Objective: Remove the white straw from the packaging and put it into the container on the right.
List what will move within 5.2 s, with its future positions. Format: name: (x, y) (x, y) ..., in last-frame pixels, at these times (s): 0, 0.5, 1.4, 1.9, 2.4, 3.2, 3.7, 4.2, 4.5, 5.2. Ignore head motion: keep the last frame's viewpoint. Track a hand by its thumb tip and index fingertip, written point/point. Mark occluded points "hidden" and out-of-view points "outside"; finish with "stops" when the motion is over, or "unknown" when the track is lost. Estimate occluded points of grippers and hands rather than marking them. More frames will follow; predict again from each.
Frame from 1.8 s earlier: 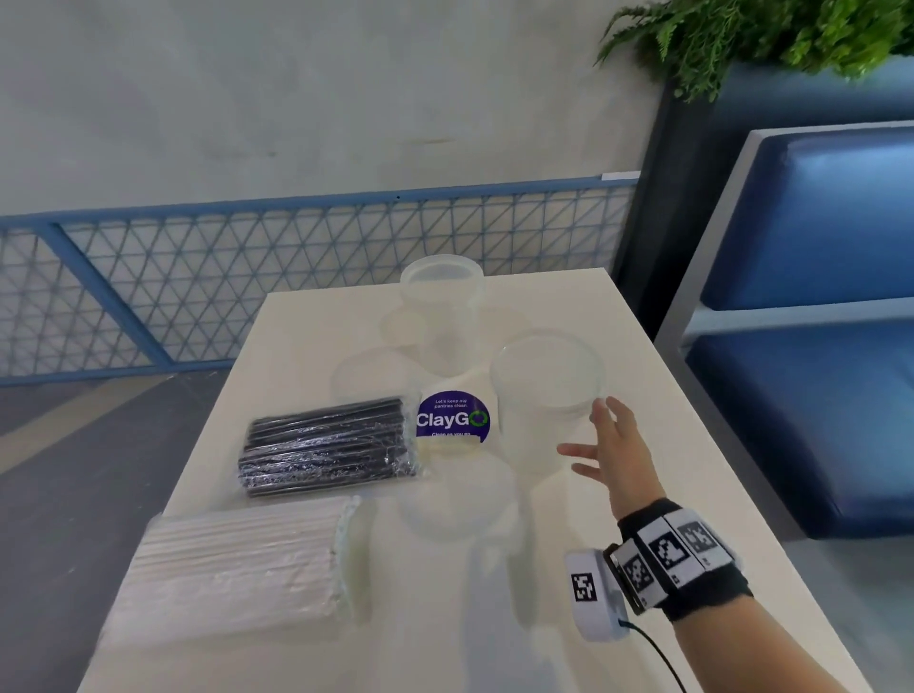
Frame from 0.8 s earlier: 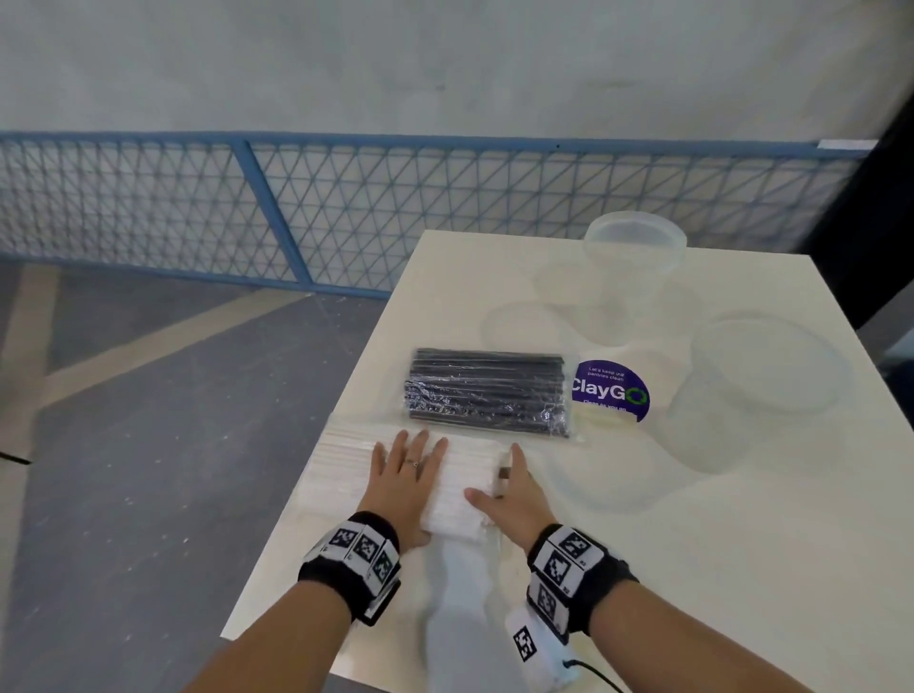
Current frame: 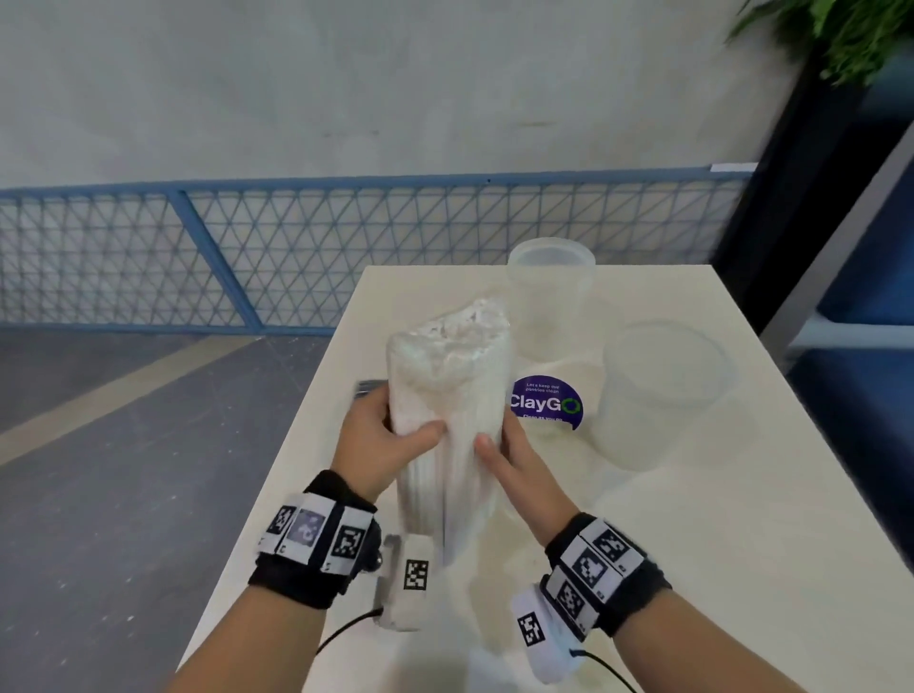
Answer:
clear plastic pack of white straws: (450, 421) (539, 450) (560, 451) (559, 463) (553, 460) (572, 455) (567, 420) (554, 422) (562, 416) (590, 423)
left hand: (450, 428)/(431, 394) (533, 430)/(497, 399) (549, 430)/(519, 395) (555, 432)/(522, 398) (557, 434)/(522, 400) (565, 439)/(535, 403) (575, 423)/(542, 370) (572, 443)/(546, 382) (570, 431)/(549, 395) (592, 436)/(564, 387)
right hand: (470, 433)/(481, 392) (533, 449)/(546, 415) (622, 382)/(607, 390) (584, 397)/(584, 399) (566, 390)/(579, 366) (548, 361)/(548, 345) (554, 385)/(533, 327) (540, 402)/(543, 352) (536, 395)/(538, 342) (534, 400)/(529, 354)

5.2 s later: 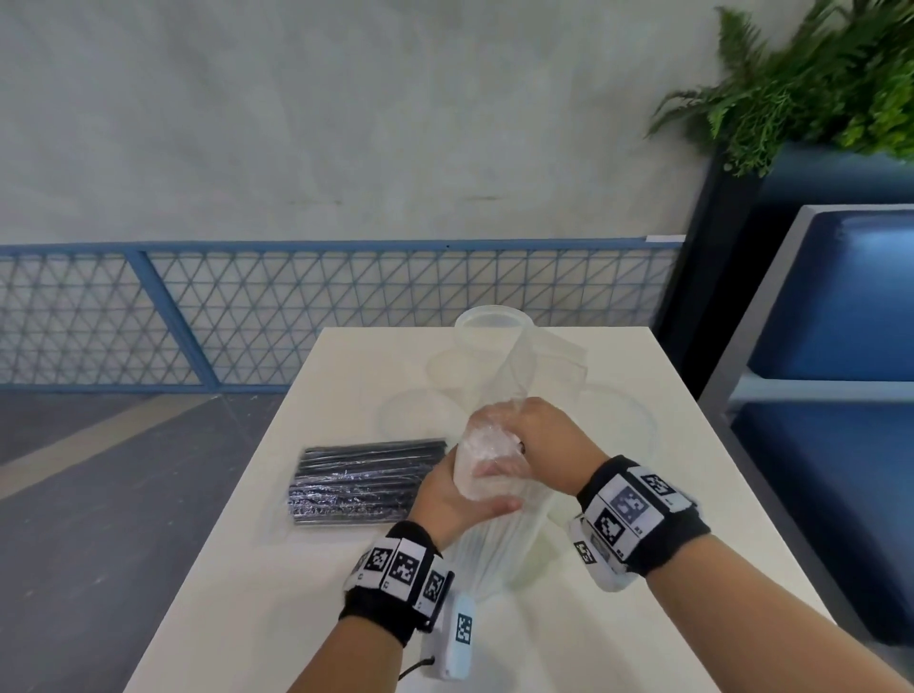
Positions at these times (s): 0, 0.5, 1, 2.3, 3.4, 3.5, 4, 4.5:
clear plastic pack of white straws: (500, 500) (504, 493) (489, 496) (497, 490) (495, 483) (496, 485) (505, 472) (506, 472)
bunch of white wrapped straws: hidden (514, 431) (499, 426) (524, 382) (623, 320) (639, 317) (707, 289) (602, 418)
left hand: (523, 505)/(498, 455) (509, 485)/(496, 455) (509, 451)/(495, 423) (490, 420)/(495, 418) (467, 415)/(466, 416) (467, 413)/(464, 412) (471, 406)/(476, 407) (470, 409)/(478, 410)
right hand: (465, 470)/(463, 423) (498, 393)/(499, 368) (478, 404)/(491, 386) (488, 384)/(499, 368) (559, 331)/(565, 330) (577, 322)/(587, 317) (636, 310)/(663, 304) (588, 376)/(615, 358)

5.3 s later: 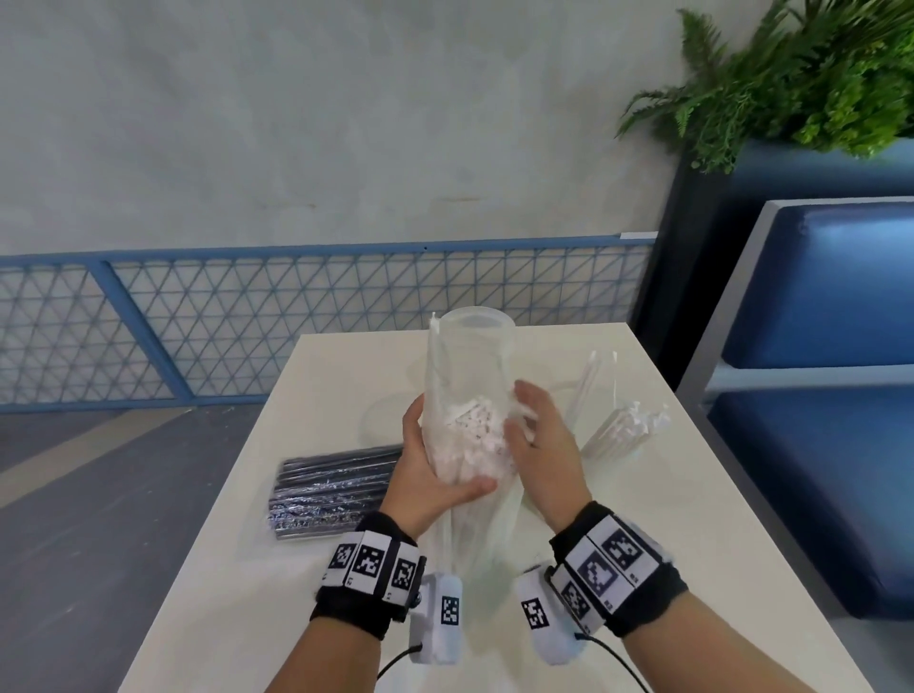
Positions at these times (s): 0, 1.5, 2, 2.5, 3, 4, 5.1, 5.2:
clear plastic pack of white straws: (474, 472) (465, 470) (455, 475) (466, 473) (481, 479) stops
bunch of white wrapped straws: hidden hidden hidden hidden hidden (505, 440) (525, 401) (527, 386)
left hand: (497, 487)/(440, 396) (489, 481)/(450, 419) (476, 462)/(437, 417) (484, 473)/(446, 417) (497, 482)/(460, 421) (489, 472)/(457, 418) (500, 446)/(471, 413) (497, 437)/(470, 412)
right hand: (508, 417)/(509, 381) (498, 435)/(490, 394) (484, 459)/(470, 426) (507, 435)/(510, 437) (496, 439)/(493, 394) (488, 400)/(496, 386) (492, 383)/(500, 364) (501, 362)/(511, 345)

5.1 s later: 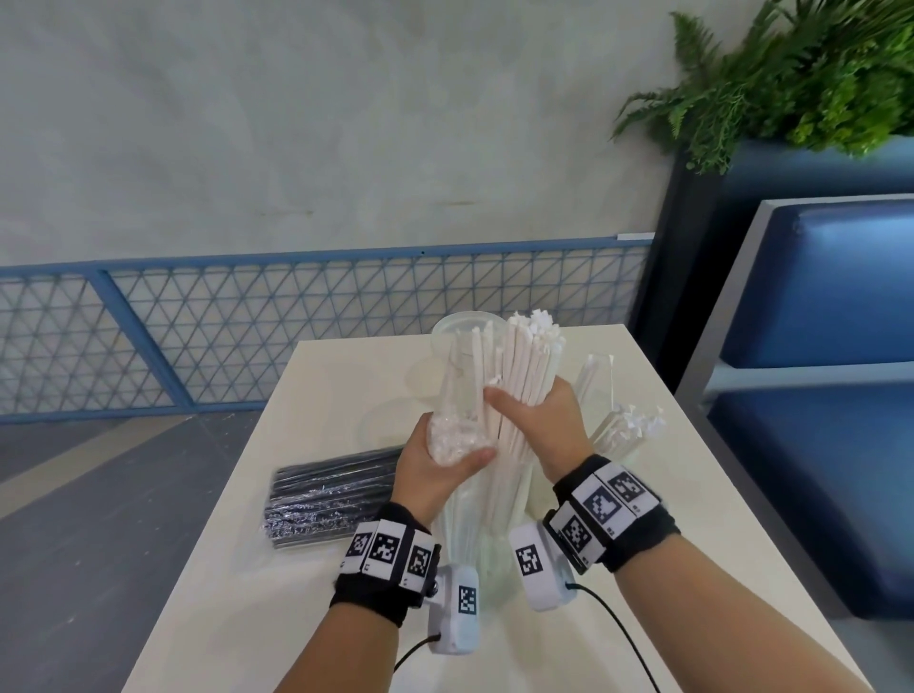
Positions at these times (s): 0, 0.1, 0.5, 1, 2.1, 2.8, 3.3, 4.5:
clear plastic pack of white straws: (474, 493) (475, 491) (479, 490) (476, 492) (468, 477) (480, 475) (485, 476) (495, 474)
bunch of white wrapped straws: (520, 407) (521, 391) (527, 380) (559, 343) (688, 322) (589, 411) stops
left hand: (495, 452)/(466, 419) (492, 444)/(465, 419) (502, 444)/(461, 404) (477, 426)/(463, 421) (462, 409)/(446, 405) (481, 412)/(462, 407) (485, 409)/(467, 409) (504, 412)/(483, 400)
right hand: (486, 389)/(494, 370) (494, 369)/(504, 352) (492, 371)/(500, 348) (528, 321)/(536, 310) (680, 271)/(693, 269) (591, 357)/(587, 329) (580, 399)/(638, 359) (513, 436)/(510, 413)

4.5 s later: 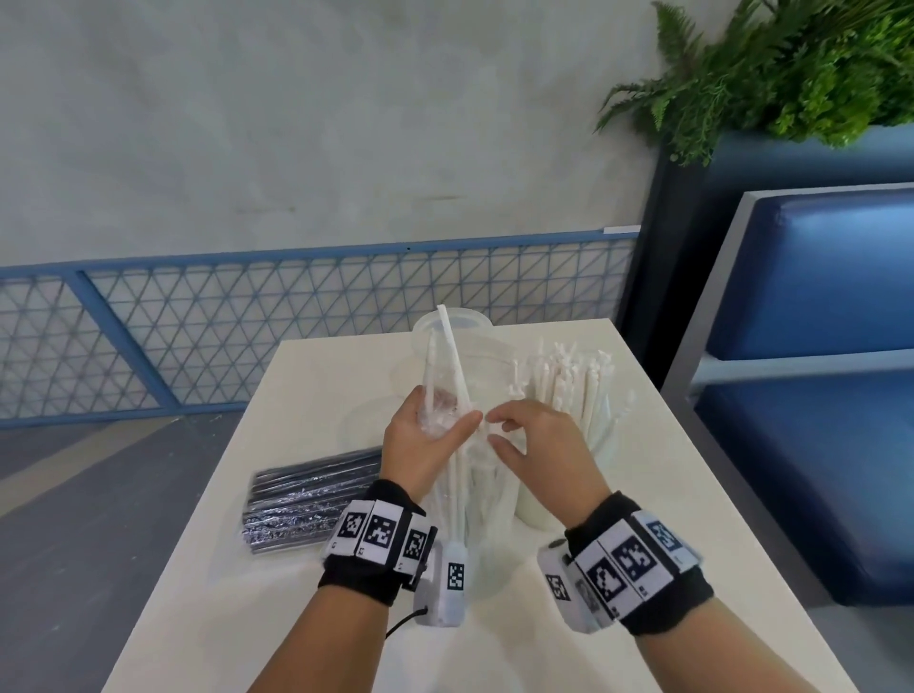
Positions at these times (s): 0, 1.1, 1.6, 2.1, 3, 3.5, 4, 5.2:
clear plastic pack of white straws: (471, 474) (464, 491) (464, 499) (460, 496) (464, 495) (463, 493) (464, 491) (460, 480)
bunch of white wrapped straws: hidden (483, 461) (501, 441) (508, 426) (516, 393) (519, 384) (544, 355) (640, 276)
left hand: (479, 411)/(458, 400) (488, 491)/(459, 424) (480, 484)/(456, 440) (487, 477)/(460, 436) (485, 474)/(468, 429) (477, 464)/(467, 433) (475, 457)/(464, 435) (451, 443)/(438, 427)
right hand: (489, 435)/(486, 412) (455, 478)/(462, 430) (473, 388)/(489, 365) (475, 427)/(494, 398) (487, 385)/(495, 370) (487, 373)/(496, 363) (516, 332)/(527, 329) (590, 277)/(626, 267)

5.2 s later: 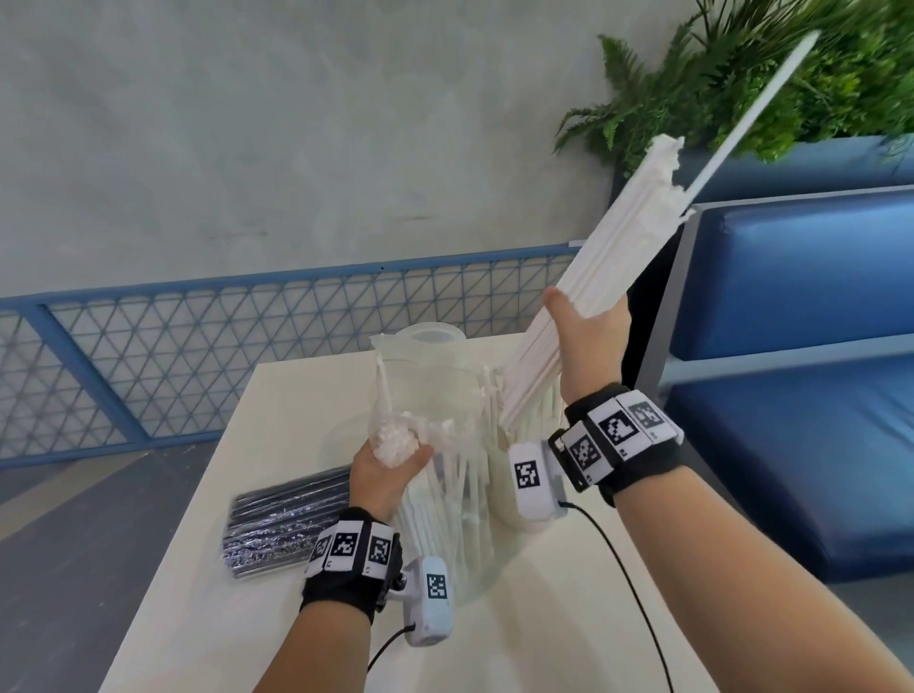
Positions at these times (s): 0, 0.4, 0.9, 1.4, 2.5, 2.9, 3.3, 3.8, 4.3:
clear plastic pack of white straws: (440, 486) (441, 489) (448, 486) (449, 483) (449, 488) (440, 496) (438, 509) (437, 501) (430, 497)
bunch of white wrapped straws: (593, 283) (535, 384) (528, 402) (527, 403) hidden hidden hidden hidden hidden
left hand: (430, 450)/(417, 436) (433, 454)/(418, 437) (443, 457)/(429, 438) (443, 460)/(430, 441) (445, 461)/(429, 439) (437, 474)/(429, 450) (445, 502)/(420, 439) (450, 505)/(431, 442) (455, 517)/(452, 482)
right hand: (548, 286)/(580, 276) (506, 395)/(530, 374) (511, 363)/(524, 356) (506, 375)/(527, 349) (514, 365)/(559, 323) (456, 446)/(454, 418) (451, 469)/(444, 438) (427, 487)/(433, 438) (405, 482)/(409, 436)

